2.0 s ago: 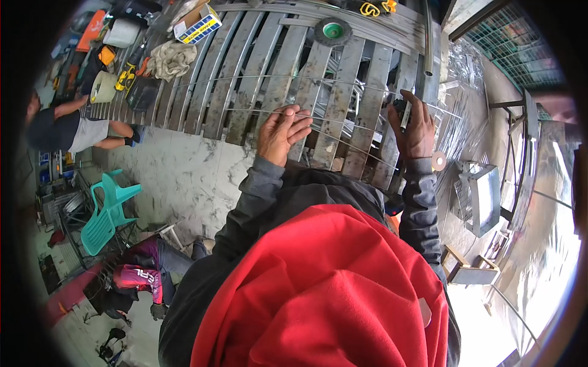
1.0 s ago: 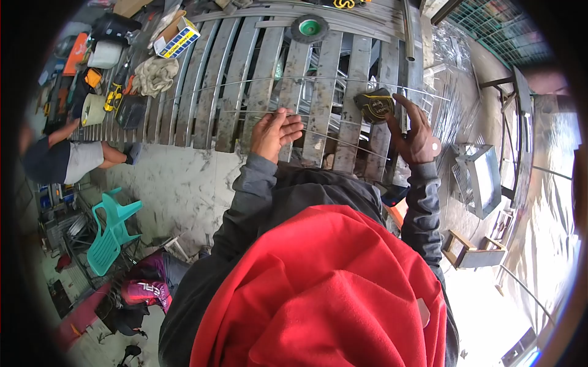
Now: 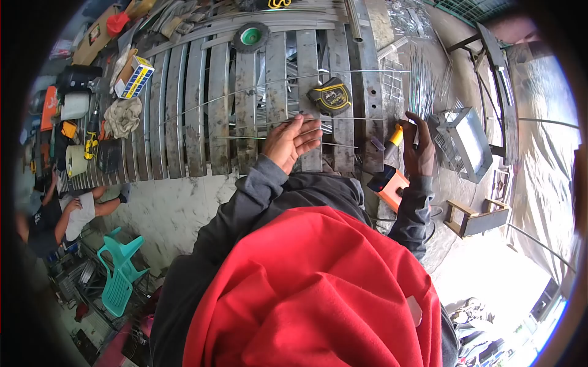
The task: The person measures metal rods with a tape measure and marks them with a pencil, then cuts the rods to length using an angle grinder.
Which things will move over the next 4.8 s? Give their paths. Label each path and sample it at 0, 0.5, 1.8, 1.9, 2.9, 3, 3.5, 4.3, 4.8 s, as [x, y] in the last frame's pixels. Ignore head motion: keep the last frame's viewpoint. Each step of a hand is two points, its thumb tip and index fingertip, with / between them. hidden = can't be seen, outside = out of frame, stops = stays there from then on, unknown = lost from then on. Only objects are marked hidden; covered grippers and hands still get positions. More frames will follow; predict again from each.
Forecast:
white and purple marker pen: [377, 144] [377, 144] [405, 162] [407, 164] [253, 106] [256, 110] [268, 107] [259, 110] [259, 110]
left hand: [296, 116]/[311, 118] [332, 130]/[336, 136] [384, 156]/[386, 147] [386, 162]/[388, 152] [234, 119]/[232, 110] [236, 120]/[235, 110] [266, 119]/[264, 108] [321, 199]/[317, 199] [291, 204]/[281, 205]
right hand: [408, 126]/[409, 115] [406, 136]/[408, 125] [423, 155]/[405, 156] [419, 154]/[400, 154] [329, 157]/[325, 151] [336, 151]/[333, 147] [366, 162]/[361, 158] [417, 160]/[417, 163] [384, 140]/[398, 147]

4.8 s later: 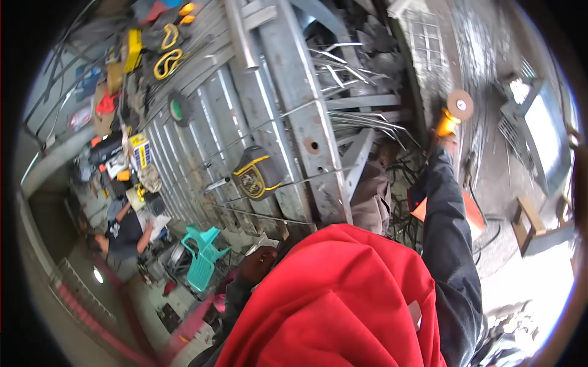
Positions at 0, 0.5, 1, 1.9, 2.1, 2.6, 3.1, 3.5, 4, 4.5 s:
yellow angle grinder: [448, 122] [441, 125] [381, 297] [427, 313] [432, 292] [422, 288] [414, 287] [417, 283] [394, 357] [388, 351]
thin metal rod: [280, 185] [280, 185] [280, 185] [291, 187] [296, 187] [313, 203] [303, 202] [298, 208] [291, 211] [291, 211]
left hand: [275, 255]/[273, 250] [267, 252]/[268, 247] [232, 263]/[240, 255] [270, 216]/[270, 206] [275, 211]/[276, 203] [295, 223]/[296, 215] [301, 215]/[301, 211] [306, 216]/[305, 212] [345, 308]/[366, 287] [341, 302]/[352, 286]
right hand: [429, 129]/[451, 136] [429, 127]/[433, 133] [381, 290]/[397, 276] [428, 297]/[440, 282] [428, 278]/[447, 261] [412, 276]/[432, 260] [404, 276]/[424, 260] [404, 267]/[428, 251] [398, 349]/[424, 316] [396, 340]/[416, 312]

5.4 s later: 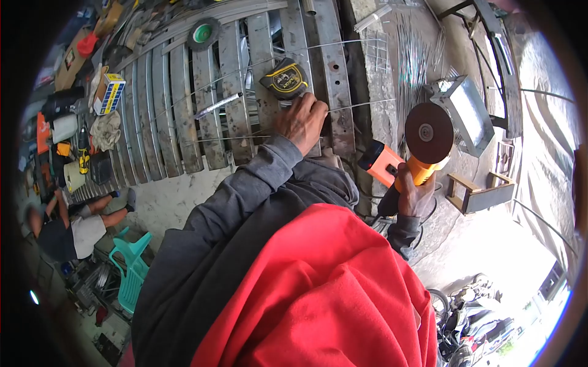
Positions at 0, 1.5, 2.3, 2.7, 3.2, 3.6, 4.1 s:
yellow angle grinder: [422, 165] [391, 148] stops
right hand: [404, 165]/[416, 159] [375, 156]/[394, 147] [375, 157]/[394, 149] [373, 159]/[394, 151] [375, 153]/[394, 144] stops

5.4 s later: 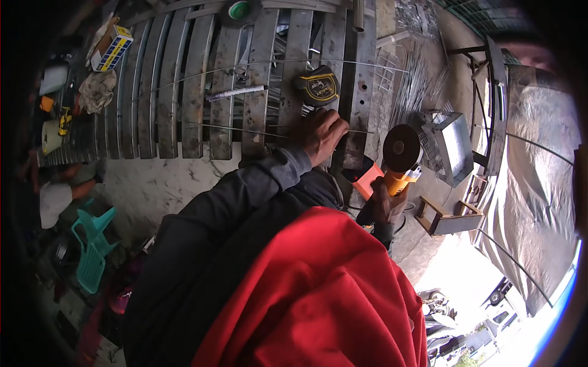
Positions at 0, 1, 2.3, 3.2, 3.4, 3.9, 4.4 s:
yellow angle grinder: [398, 176] [387, 192] [463, 143] [401, 107] [383, 121] [377, 121] [389, 120]
thin metal rod: [326, 128] [239, 48] [247, 46] stops
left hand: [345, 133]/[345, 129] [263, 48]/[263, 42] [359, 187]/[349, 191] [212, 228]/[212, 233] [234, 216]/[228, 222] [229, 203]/[223, 208] [207, 188]/[203, 191]
right hand: [381, 180]/[392, 176] [381, 182]/[390, 178] [407, 147]/[399, 148] [372, 118]/[368, 125] [351, 134]/[354, 130] [346, 128]/[344, 126] [367, 134]/[366, 137]

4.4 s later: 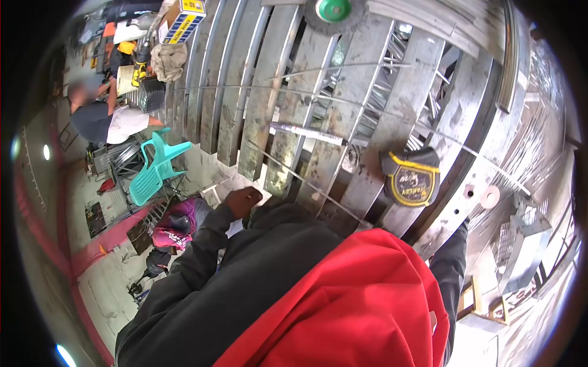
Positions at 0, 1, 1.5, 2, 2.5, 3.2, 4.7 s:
black and yellow tape measure: [411, 176] [411, 176] [404, 169] [308, 236] [319, 266] [377, 267] [390, 265]
thin metal rod: [308, 183] [308, 183] [308, 183] [308, 183] [308, 183] [311, 186] [338, 191]
left hand: [262, 198]/[259, 196] [299, 226]/[303, 216] [312, 243]/[322, 227] [279, 231]/[288, 205] [228, 209]/[233, 194] [306, 211]/[310, 205] [324, 209]/[337, 213]
right hand: [458, 192]/[456, 193] [490, 239]/[493, 230] [382, 193]/[396, 161] [273, 244]/[294, 225] [308, 267]/[325, 252] [371, 262]/[376, 255] [378, 267]/[384, 260]

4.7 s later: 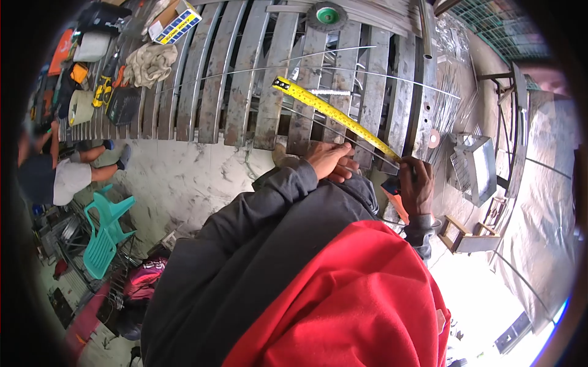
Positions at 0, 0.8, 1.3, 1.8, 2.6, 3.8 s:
black and yellow tape measure: [407, 170] [417, 180] [418, 181] [395, 169] [393, 168] [393, 138]
thin metal rod: [345, 139] [347, 128] [338, 103] [334, 104] [332, 120] [309, 119]
left hand: [350, 143]/[352, 154] [354, 127]/[354, 137] [353, 119]/[352, 112] [350, 117]/[347, 112] [333, 120]/[341, 109] [308, 115]/[309, 109]
right hand: [405, 167]/[404, 161] [417, 177]/[415, 172] [419, 171]/[414, 170] [394, 159]/[391, 158] [390, 162]/[389, 158] [388, 135]/[391, 128]

